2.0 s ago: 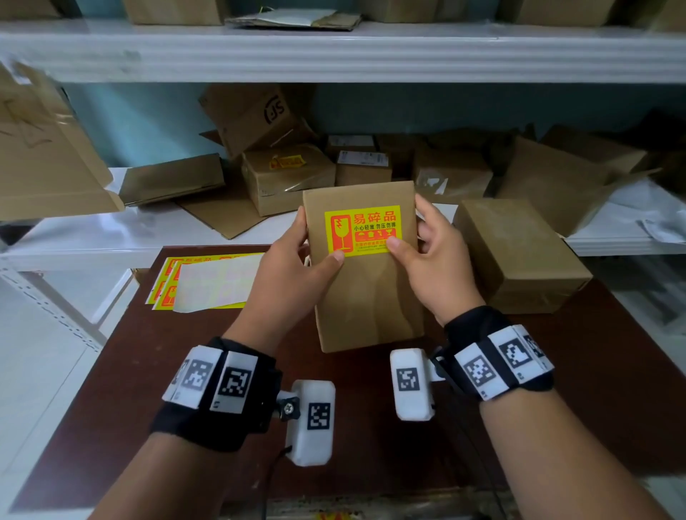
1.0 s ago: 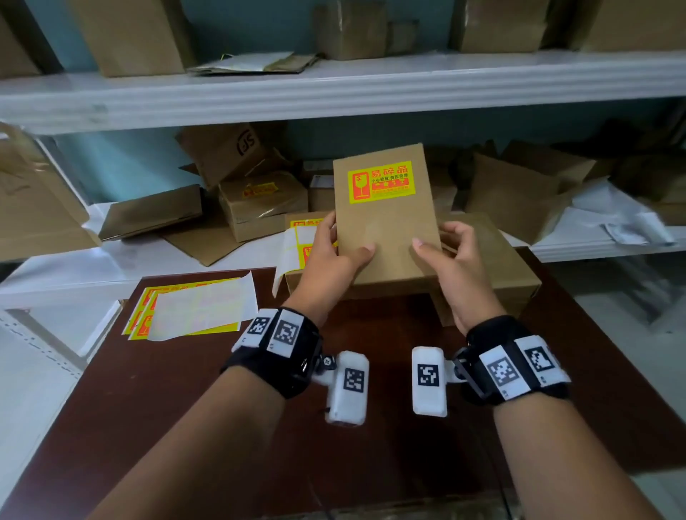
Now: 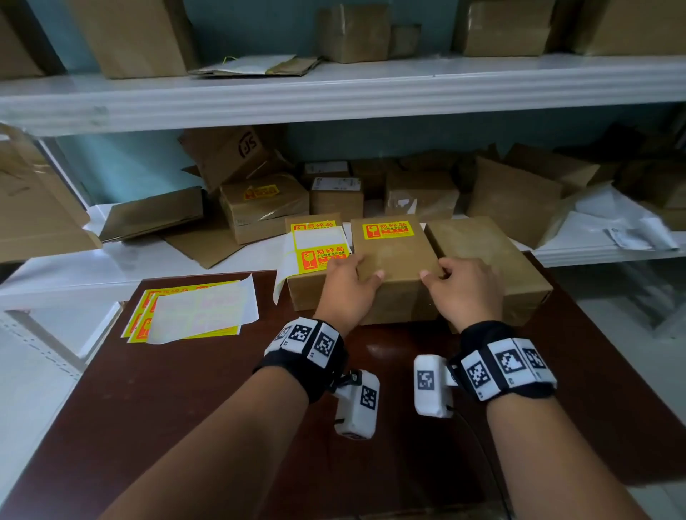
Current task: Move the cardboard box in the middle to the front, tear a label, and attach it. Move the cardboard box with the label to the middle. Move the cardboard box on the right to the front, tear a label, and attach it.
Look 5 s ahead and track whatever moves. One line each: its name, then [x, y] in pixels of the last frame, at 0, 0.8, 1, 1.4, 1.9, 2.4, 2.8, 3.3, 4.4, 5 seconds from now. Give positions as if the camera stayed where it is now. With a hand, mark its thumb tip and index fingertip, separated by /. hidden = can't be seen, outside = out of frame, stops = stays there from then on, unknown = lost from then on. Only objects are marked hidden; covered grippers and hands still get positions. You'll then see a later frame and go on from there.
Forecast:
cardboard box with fragile label: [393, 268] [373, 244] stops
brown cardboard box: [493, 263] [471, 264] [481, 270] [507, 267] [436, 229] [319, 347] [321, 384] stops
white label backing sheet with yellow lines: [311, 251] [311, 251] [311, 251] [311, 251] [311, 251] [311, 251] [311, 251] [311, 251] [315, 200] [309, 245]
yellow and red fragile label: [322, 257] [322, 257] [322, 257] [322, 257] [322, 257] [322, 257] [322, 257] [322, 257] hidden [344, 255]
left hand: [384, 270]/[366, 255] [427, 291]/[442, 293] [458, 301]/[452, 318] [475, 279]/[466, 305] [391, 220]/[377, 269] [295, 341]/[274, 374] [294, 363]/[271, 411] [279, 319]/[264, 356] [298, 218]/[294, 206] [255, 258]/[265, 244]
right hand: [421, 267]/[438, 261] [487, 264]/[499, 246] [508, 284]/[545, 259] [538, 289]/[558, 277] [473, 256]/[482, 240] [349, 391]/[376, 328] [352, 415]/[377, 356] [359, 359]/[377, 335] [344, 252]/[349, 255] [379, 239]/[366, 240]

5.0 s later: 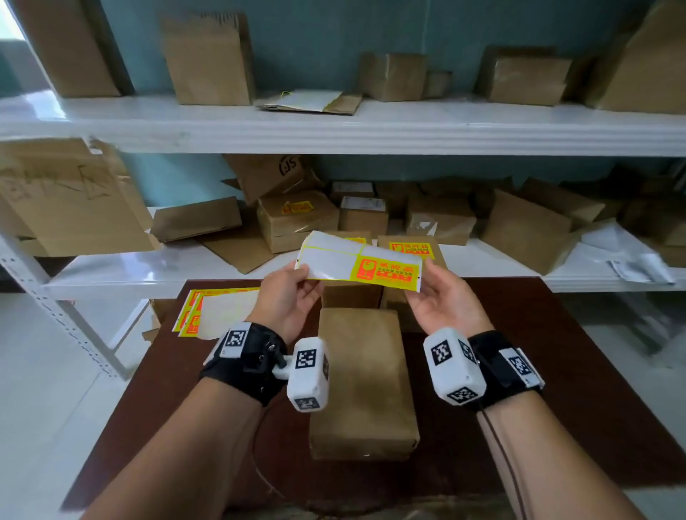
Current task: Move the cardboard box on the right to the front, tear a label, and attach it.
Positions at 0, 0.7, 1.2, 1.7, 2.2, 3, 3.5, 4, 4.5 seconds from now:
white label backing sheet with yellow lines: [357, 261] [348, 253] [355, 253] [342, 250] [339, 249] [331, 245] [337, 253] [331, 249] [314, 242]
yellow and red fragile label: [386, 271] [376, 271] [367, 273] [363, 277] [366, 275] [360, 269] [358, 290] [359, 284] [351, 269]
left hand: [308, 269]/[316, 257] [290, 250]/[306, 247] [336, 281]/[336, 288] [339, 275]/[336, 286] [338, 279]/[336, 282] [330, 276]/[328, 279] [335, 270]/[336, 284] [338, 274]/[340, 283] [340, 281]/[346, 279]
right hand: [419, 260]/[406, 260] [387, 270]/[383, 252] [376, 274]/[373, 259] [370, 278]/[369, 263] [377, 274]/[376, 257] [394, 263]/[402, 252] [362, 282]/[358, 277] [360, 278]/[357, 270] [356, 277]/[355, 273]

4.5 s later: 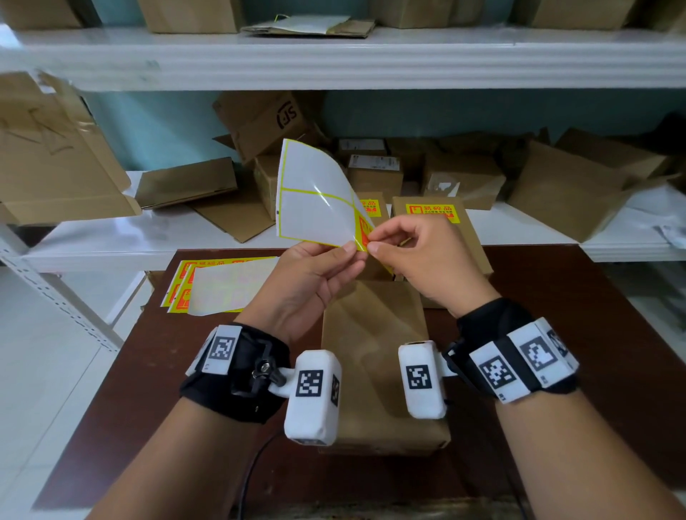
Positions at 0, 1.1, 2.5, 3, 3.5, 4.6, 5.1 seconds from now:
white label backing sheet with yellow lines: [317, 199] [308, 206] [310, 198] [316, 203] [319, 203] [328, 218] [329, 212]
left hand: [351, 247]/[358, 244] [355, 249]/[362, 247] [357, 246]/[365, 254] [363, 239]/[369, 246] [358, 248]/[369, 256] [358, 246]/[366, 255] [357, 253]/[362, 248]
right hand: [370, 242]/[369, 238] [364, 243]/[361, 244] [370, 241]/[363, 246] [368, 238]/[363, 244] [370, 245]/[364, 251] stops

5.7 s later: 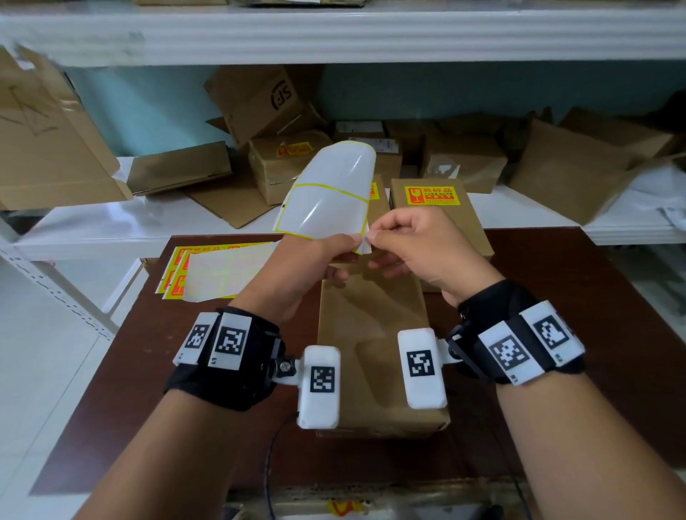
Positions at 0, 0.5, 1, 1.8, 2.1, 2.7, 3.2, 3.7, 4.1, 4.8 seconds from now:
white label backing sheet with yellow lines: [330, 191] [327, 190] [331, 191] [340, 198] [336, 197] [328, 199] [325, 202] [323, 198] [316, 198] [308, 198]
yellow and red fragile label: [364, 243] [367, 231] [363, 240] [369, 231] [368, 232] [374, 230] [377, 227] [374, 227] [376, 225] [378, 223]
left hand: [357, 237]/[362, 228] [353, 233]/[358, 228] [356, 237]/[360, 226] [360, 230]/[359, 217] [353, 229]/[354, 222] [342, 223]/[342, 222] [337, 220]/[341, 231] [340, 225]/[342, 221] [329, 222]/[334, 221] [315, 216]/[319, 214]
right hand: [367, 232]/[367, 239] [377, 231]/[372, 236] [366, 226]/[363, 235] [375, 231]/[367, 235] [375, 231]/[366, 229] [385, 228]/[368, 224] [394, 229]/[372, 222] [391, 224]/[370, 219] [396, 221]/[376, 215] [403, 221]/[386, 215]

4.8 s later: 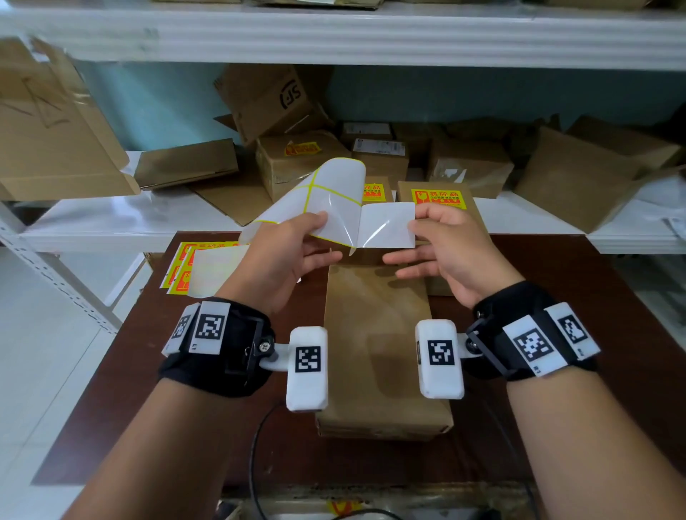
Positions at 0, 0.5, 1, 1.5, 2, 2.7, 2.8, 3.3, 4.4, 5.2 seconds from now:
white label backing sheet with yellow lines: [319, 198] [310, 201] [283, 224] [279, 261] [242, 264] stops
yellow and red fragile label: [386, 225] [388, 222] [390, 222] [392, 227] [380, 234] [374, 214] [370, 219] [366, 224] [376, 268] [378, 288]
left hand: [324, 216]/[326, 214] [304, 213]/[311, 208] [285, 233]/[287, 231] [296, 261]/[295, 295] [348, 225]/[370, 233] [365, 237]/[356, 230] [358, 228]/[353, 225] [340, 217]/[344, 226] [346, 258]/[342, 261] [350, 287]/[338, 278]
right hand: [411, 224]/[394, 218] [418, 224]/[403, 214] [420, 221]/[406, 213] [418, 225]/[404, 215] [396, 228]/[387, 216] [367, 241]/[359, 230] [374, 237]/[367, 226] [399, 227]/[401, 226] [405, 273]/[408, 258] [408, 291]/[412, 295]

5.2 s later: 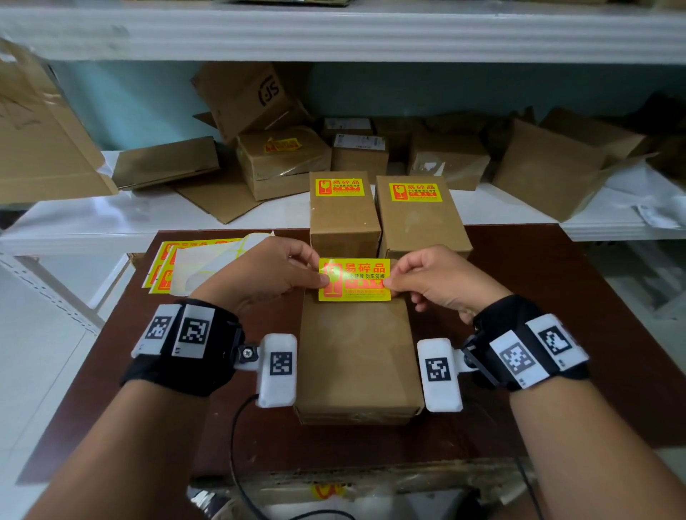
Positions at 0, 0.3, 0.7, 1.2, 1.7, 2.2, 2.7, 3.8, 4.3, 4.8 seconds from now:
brown cardboard box: [357, 339] [357, 339] [357, 339] [357, 339] [357, 339] [357, 339] [357, 339] [343, 256] [342, 268] [347, 271]
yellow and red fragile label: [355, 280] [353, 281] [354, 283] [356, 287] [356, 289] [355, 289] [354, 290] [346, 220] [340, 235] [349, 238]
left hand: [327, 279]/[316, 271] [325, 282]/[314, 272] [327, 283]/[317, 273] [330, 287]/[320, 276] [329, 290]/[320, 279] [329, 292]/[322, 279] [330, 293]/[309, 275] [328, 218]/[317, 199] [339, 235]/[316, 216] [307, 218]/[318, 213]
right hand: [384, 282]/[387, 285] [381, 287]/[386, 285] [384, 293]/[388, 287] [379, 287]/[391, 292] [378, 290]/[391, 293] [379, 293]/[390, 294] [379, 295]/[390, 291] [395, 207]/[400, 192] [354, 228]/[374, 205] [325, 244]/[381, 213]

